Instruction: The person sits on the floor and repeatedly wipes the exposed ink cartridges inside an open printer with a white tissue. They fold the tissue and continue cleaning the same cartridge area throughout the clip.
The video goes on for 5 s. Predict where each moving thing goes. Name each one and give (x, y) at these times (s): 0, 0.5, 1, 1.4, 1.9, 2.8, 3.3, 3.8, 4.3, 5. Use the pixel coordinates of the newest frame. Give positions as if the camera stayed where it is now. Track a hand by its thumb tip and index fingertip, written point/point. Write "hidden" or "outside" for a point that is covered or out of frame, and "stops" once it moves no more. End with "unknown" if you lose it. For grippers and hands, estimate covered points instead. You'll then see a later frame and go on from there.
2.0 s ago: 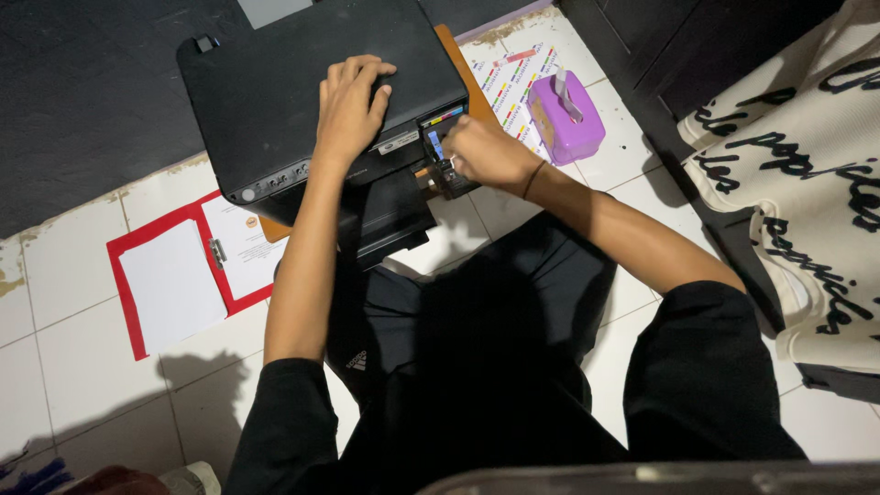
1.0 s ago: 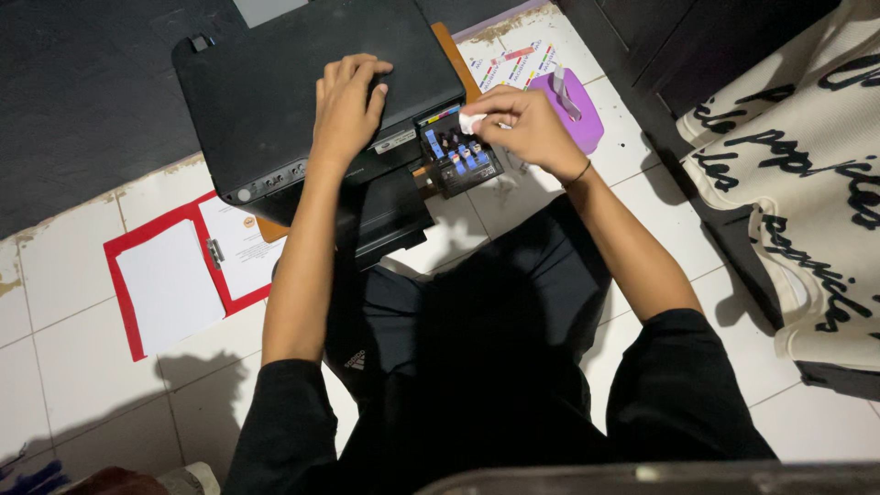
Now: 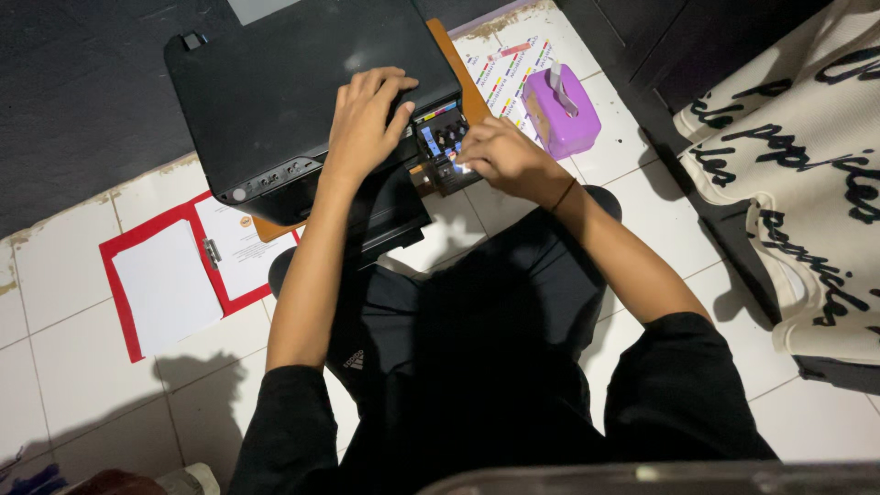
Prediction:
small crumpled white tissue: (461, 164) (479, 103) (462, 87) (516, 52) hidden hidden hidden hidden hidden hidden
white tissue sheet: (560, 87) (560, 87) (560, 87) (560, 87) (560, 87) (562, 70) (563, 72) (525, 21) (482, 42) (433, 65)
left hand: (411, 107)/(411, 84) (421, 112)/(424, 96) (452, 96)/(449, 89) (480, 56)/(474, 51) (445, 36)/(442, 25) (484, 37)/(483, 28) (488, 39)/(493, 32) (440, 44)/(432, 5) (404, 64)/(445, 76) (391, 62)/outside
right hand: (470, 167)/(459, 162) (492, 103)/(481, 86) (476, 91)/(469, 82) (522, 65)/(526, 56) (506, 137)/(510, 141) (543, 104)/(550, 88) (547, 85)/(551, 83) outside outside (498, 40)/outside

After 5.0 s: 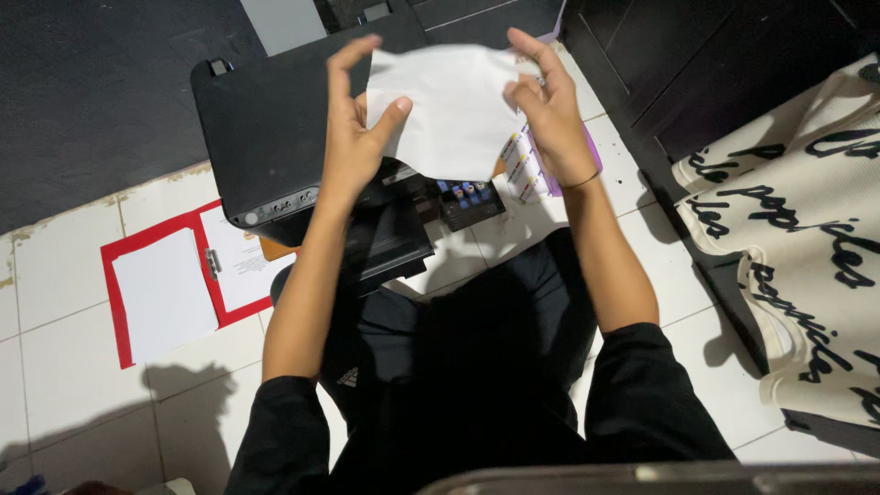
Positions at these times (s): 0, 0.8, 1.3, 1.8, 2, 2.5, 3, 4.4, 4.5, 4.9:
white tissue sheet: (443, 110) (446, 104) (450, 116) (445, 98) (441, 98) (449, 134) (492, 118) (462, 149) (470, 146) (451, 157)
left hand: (404, 106)/(370, 49) (389, 79)/(376, 84) (414, 119)/(419, 93) (430, 100)/(423, 87) (421, 101)/(417, 90) (417, 107)/(417, 122) (402, 106)/(418, 78) (413, 130)/(414, 108) stops
right hand: (503, 91)/(511, 31) (481, 91)/(480, 81) (470, 73)/(465, 66) (469, 89)/(447, 80) (461, 107)/(450, 90) (493, 114)/(484, 69) (504, 131)/(486, 104) (485, 160)/(464, 154) (487, 158)/(469, 146) (470, 182)/(442, 163)

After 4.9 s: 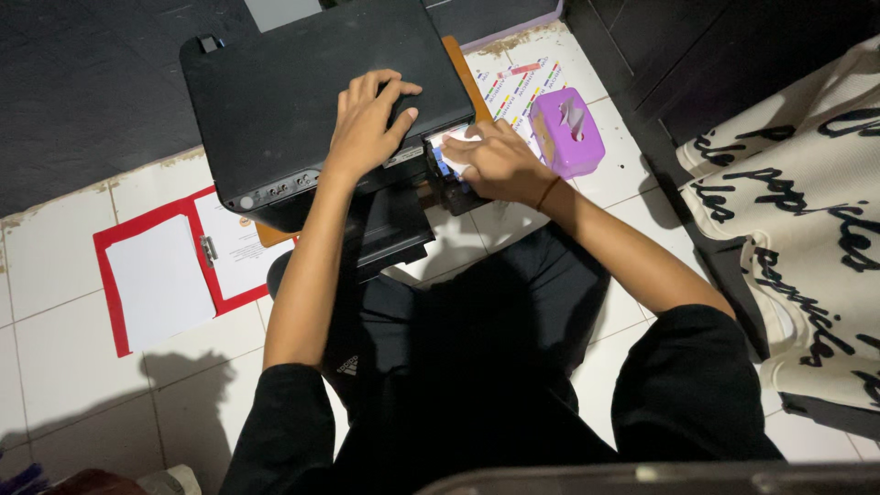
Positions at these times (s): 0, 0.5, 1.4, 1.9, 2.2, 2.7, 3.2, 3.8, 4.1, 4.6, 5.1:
white tissue sheet: (455, 143) (473, 137) (470, 138) (490, 119) (458, 106) (425, 84) (426, 91) (431, 83) (470, 109) (477, 124) (470, 135)
blue ink tank cap: (440, 162) (440, 162) (440, 162) (440, 162) (440, 162) (444, 158) (445, 162) (456, 186) stops
left hand: (414, 115)/(416, 92) (415, 114)/(417, 91) (413, 114)/(416, 92) (445, 116)/(455, 108) (434, 107)/(426, 105) (402, 85)/(398, 88) (404, 92)/(396, 94) (409, 85)/(406, 89) (439, 102)/(440, 110) (454, 109)/(454, 109) (438, 104)/(452, 103)
right hand: (473, 169)/(445, 150) (478, 165)/(463, 143) (481, 154)/(461, 147) (519, 102)/(485, 94) (491, 100)/(469, 85) (450, 155)/(443, 139) (446, 155)/(446, 149) (472, 168)/(472, 169) (509, 105)/(495, 77) (485, 110)/(475, 86) (496, 128)/(466, 112)

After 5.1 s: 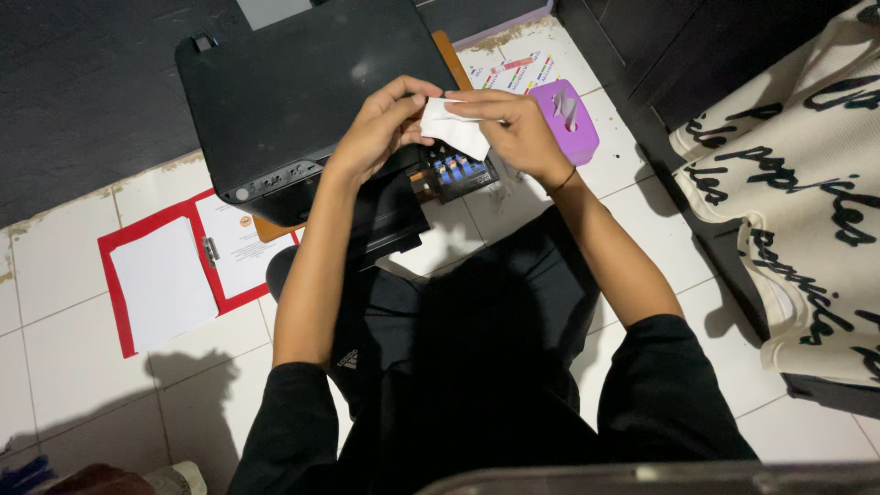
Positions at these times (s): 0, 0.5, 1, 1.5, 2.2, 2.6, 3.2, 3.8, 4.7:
white tissue sheet: (455, 127) (456, 131) (432, 131) (431, 139) (440, 145) (437, 144) (437, 152) (463, 141) (436, 120)
left hand: (422, 97)/(436, 95) (437, 111)/(435, 83) (377, 107)/(374, 88) (375, 107)/(377, 93) (376, 107)/(381, 93) (375, 107)/(380, 93) (376, 109)/(381, 94) (376, 109)/(381, 94) (425, 122)/(416, 94)
right hand: (481, 119)/(449, 104) (458, 126)/(453, 109) (442, 145)/(433, 139) (441, 148)/(426, 146) (459, 159)/(437, 160) (454, 158)/(438, 158) (451, 142)/(428, 144) (463, 127)/(446, 122) (449, 107)/(446, 105)

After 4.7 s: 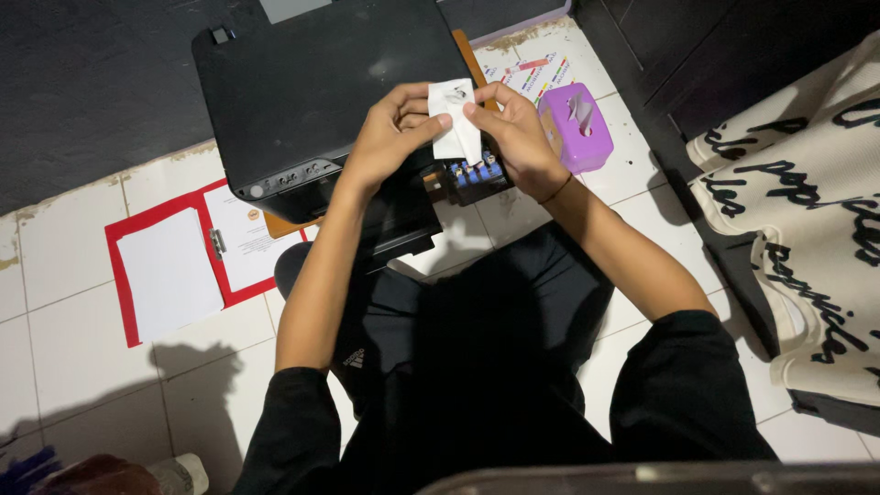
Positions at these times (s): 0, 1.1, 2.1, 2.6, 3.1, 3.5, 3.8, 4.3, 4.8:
white tissue sheet: (455, 120) (446, 141) (489, 94) (459, 144) (446, 143) (458, 150) (456, 153) stops
left hand: (445, 122)/(436, 93) (427, 110)/(438, 115) (446, 112)/(428, 81) (396, 113)/(394, 91) stops
right hand: (470, 108)/(467, 105) (475, 119)/(455, 125) (481, 95)/(477, 80) (471, 146)/(463, 137) (456, 151)/(443, 148) (469, 163)/(448, 161) (464, 159)/(445, 154) (467, 166)/(450, 168) (471, 156)/(448, 165)

